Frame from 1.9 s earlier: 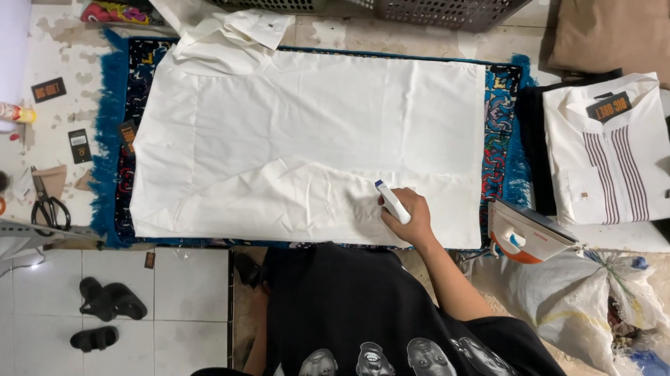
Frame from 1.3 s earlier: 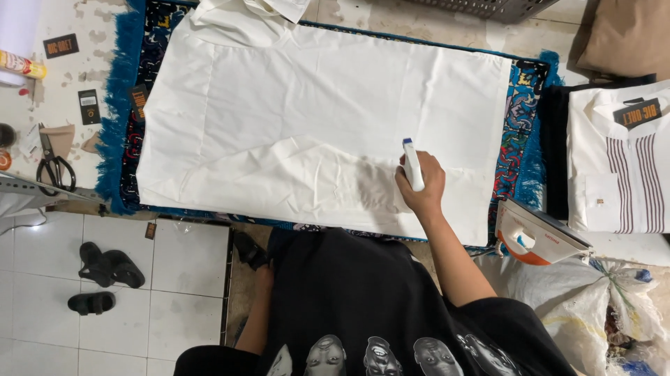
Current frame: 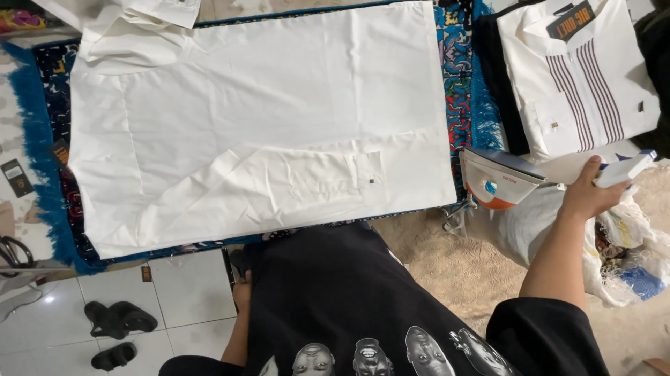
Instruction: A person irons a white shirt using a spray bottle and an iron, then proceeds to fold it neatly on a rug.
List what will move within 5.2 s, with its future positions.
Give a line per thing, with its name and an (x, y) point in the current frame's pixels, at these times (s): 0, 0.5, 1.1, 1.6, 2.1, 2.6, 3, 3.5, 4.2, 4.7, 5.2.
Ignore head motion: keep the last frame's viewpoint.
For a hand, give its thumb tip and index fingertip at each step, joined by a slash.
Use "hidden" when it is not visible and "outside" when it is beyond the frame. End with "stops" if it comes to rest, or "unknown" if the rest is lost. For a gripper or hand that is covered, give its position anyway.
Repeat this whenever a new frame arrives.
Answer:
white spray bottle: (595, 170) (564, 164) (564, 164) (564, 164) (564, 164) (564, 164) (564, 164) (564, 164) (564, 164) hidden hidden
white and orange iron: (499, 180) (499, 180) (451, 174) (311, 121) (317, 101) (313, 36) (352, 114) (358, 19) (332, 92) (296, 50) (291, 85)
left hand: (250, 265)/(251, 282) (256, 275)/(254, 277) (233, 280)/(230, 274) (244, 217)/(242, 201) (312, 203)/(311, 176) (303, 203)/(305, 176) (299, 201)/(301, 175) (299, 201)/(301, 174) (300, 200)/(301, 171) (300, 199)/(301, 170) (309, 195)/(306, 164)
right hand: (600, 157)/(618, 165) (514, 226)/(527, 204) (459, 193)/(474, 186) (335, 118)/(335, 113) (343, 92)/(337, 88) (324, 28)/(331, 12) (374, 109)/(369, 102) (369, 20)/outside (355, 85)/(351, 78) (305, 51)/(311, 34) (313, 85)/(305, 64)

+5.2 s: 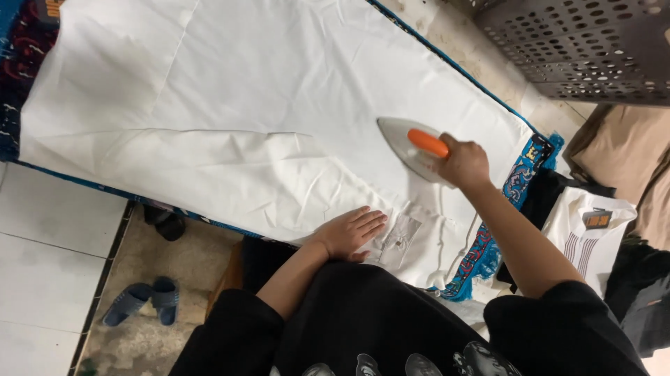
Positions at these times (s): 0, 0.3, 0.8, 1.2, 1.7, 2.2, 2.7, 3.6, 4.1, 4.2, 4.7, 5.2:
white and orange iron: (422, 149) (441, 82) (389, 155) (401, 56) (356, 127) (368, 74) (368, 59) (363, 62) (355, 134) (355, 131) (360, 123) (357, 124)
left hand: (369, 252)/(384, 222) (370, 251)/(386, 220) (374, 249)/(389, 218) (373, 248)/(385, 217) (372, 249)/(389, 215) (376, 250)/(388, 216) (382, 252)/(393, 216) (378, 248)/(390, 214) (358, 54)/(364, 48) (362, 22)/(375, 13) (366, 16)/(367, 20) (344, 33)/(338, 16)
right hand: (434, 164)/(441, 142) (444, 83)/(458, 71) (411, 165)/(408, 146) (404, 57)/(415, 45) (379, 136)/(375, 118) (370, 74)/(380, 66) (372, 59)/(385, 47) (360, 63)/(376, 57) (360, 146)/(370, 139) (361, 145)/(370, 141) (365, 139)/(369, 137) (367, 139)/(367, 135)

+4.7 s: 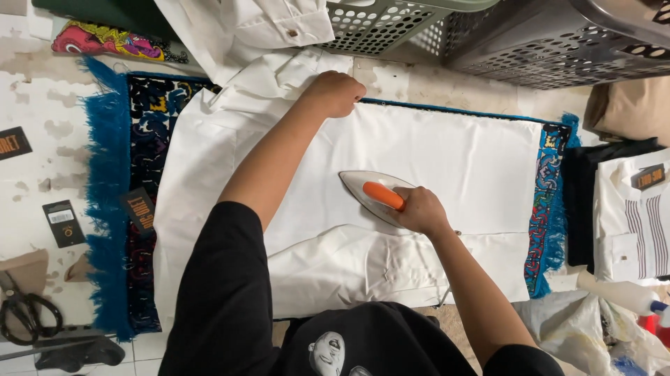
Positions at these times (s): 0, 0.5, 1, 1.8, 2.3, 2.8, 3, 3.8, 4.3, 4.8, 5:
white and orange iron: (380, 197) (378, 198) (380, 149) (352, 195) (332, 176) (293, 159) (292, 215) (247, 202) (260, 237) (252, 177) (244, 174)
left hand: (345, 101)/(347, 105) (332, 124)/(320, 111) (323, 110)/(314, 105) (233, 182)/(217, 157) (165, 216)/(136, 207) (155, 256)/(141, 246) (138, 263)/(140, 246) (157, 263)/(136, 244) stops
right hand: (390, 212)/(393, 205) (392, 210)/(390, 203) (383, 158)/(391, 154) (369, 207)/(370, 196) (346, 186)/(349, 172) (300, 170)/(305, 151) (306, 222)/(304, 205) (257, 212)/(259, 188) (276, 243)/(280, 230) (256, 182)/(265, 166) (256, 181)/(262, 169)

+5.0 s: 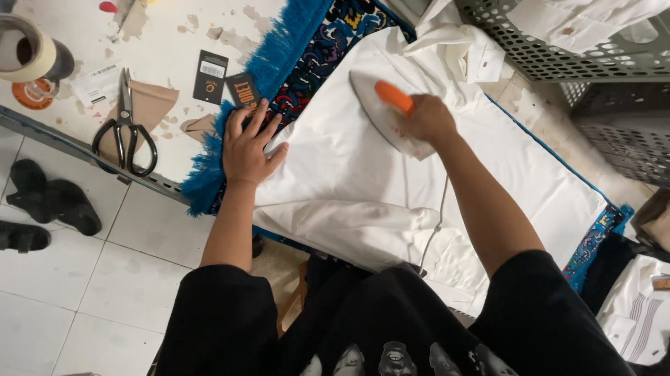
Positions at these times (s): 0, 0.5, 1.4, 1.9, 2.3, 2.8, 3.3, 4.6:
white and orange iron: (390, 112) (493, 219) (476, 175) (442, 190) (372, 87) (497, 243) (565, 302) (571, 357)
left hand: (289, 143)/(284, 116) (291, 140)/(287, 114) (291, 136)/(288, 109) (287, 139)/(283, 113) (284, 144)/(279, 118) (289, 146)/(288, 120) (373, 252)/(376, 228) (347, 306)/(335, 300)
right hand: (401, 124)/(406, 117) (498, 235)/(501, 224) (483, 188)/(490, 177) (453, 202)/(456, 194) (384, 96)/(388, 83) (507, 260)/(508, 248) (568, 304)/(571, 307) (557, 345)/(557, 351)

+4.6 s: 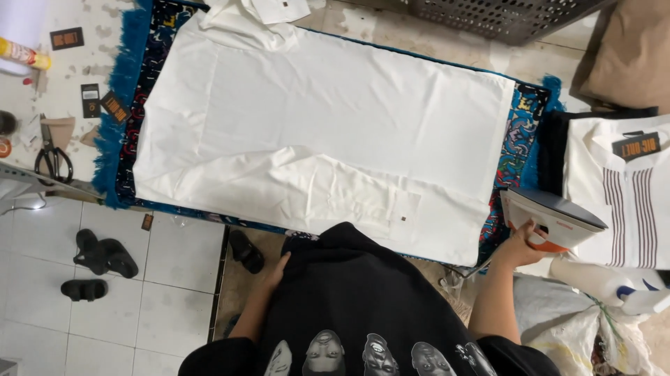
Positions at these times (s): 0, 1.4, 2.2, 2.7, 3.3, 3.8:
white and orange iron: (546, 222) (522, 191) stops
plain white shirt: (319, 141) (312, 144) (302, 143) (307, 153) (310, 156) (304, 142)
left hand: (288, 254)/(290, 259) (191, 23)/outside (125, 128)/(115, 130) (112, 156)/(101, 153) (200, 126)/(186, 106) (88, 227)/(103, 226)
right hand: (532, 220)/(541, 228) (461, 106)/(456, 106) (453, 185)/(450, 179) (449, 197)/(450, 181) (414, 180)/(431, 162) (407, 169)/(426, 153)

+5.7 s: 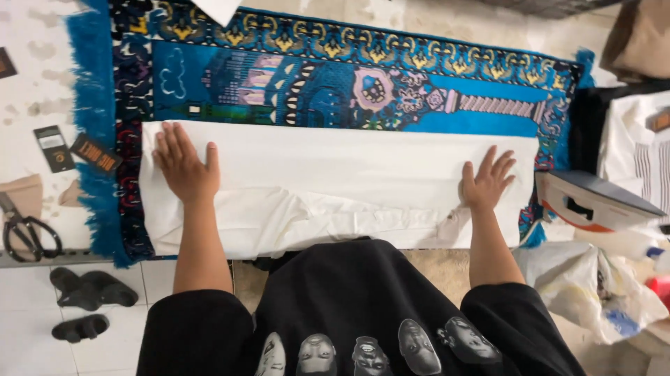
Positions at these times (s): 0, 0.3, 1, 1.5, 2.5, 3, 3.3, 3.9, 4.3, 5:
left hand: (214, 147)/(178, 126) (252, 172)/(231, 149) (304, 227)/(323, 206) (319, 229)/(320, 202) (221, 132)/(199, 108) (226, 158)/(197, 136) (288, 234)/(276, 214) (279, 243)/(240, 243) (276, 250)/(241, 248) (255, 277)/(241, 280)
right hand: (468, 164)/(494, 149) (483, 198)/(501, 187) (516, 218)/(524, 206) (512, 208)/(529, 196) (485, 136)/(505, 122) (469, 179)/(494, 158) (455, 233)/(470, 221) (547, 248)/(552, 245) (558, 246)/(569, 243) (584, 235)/(616, 234)

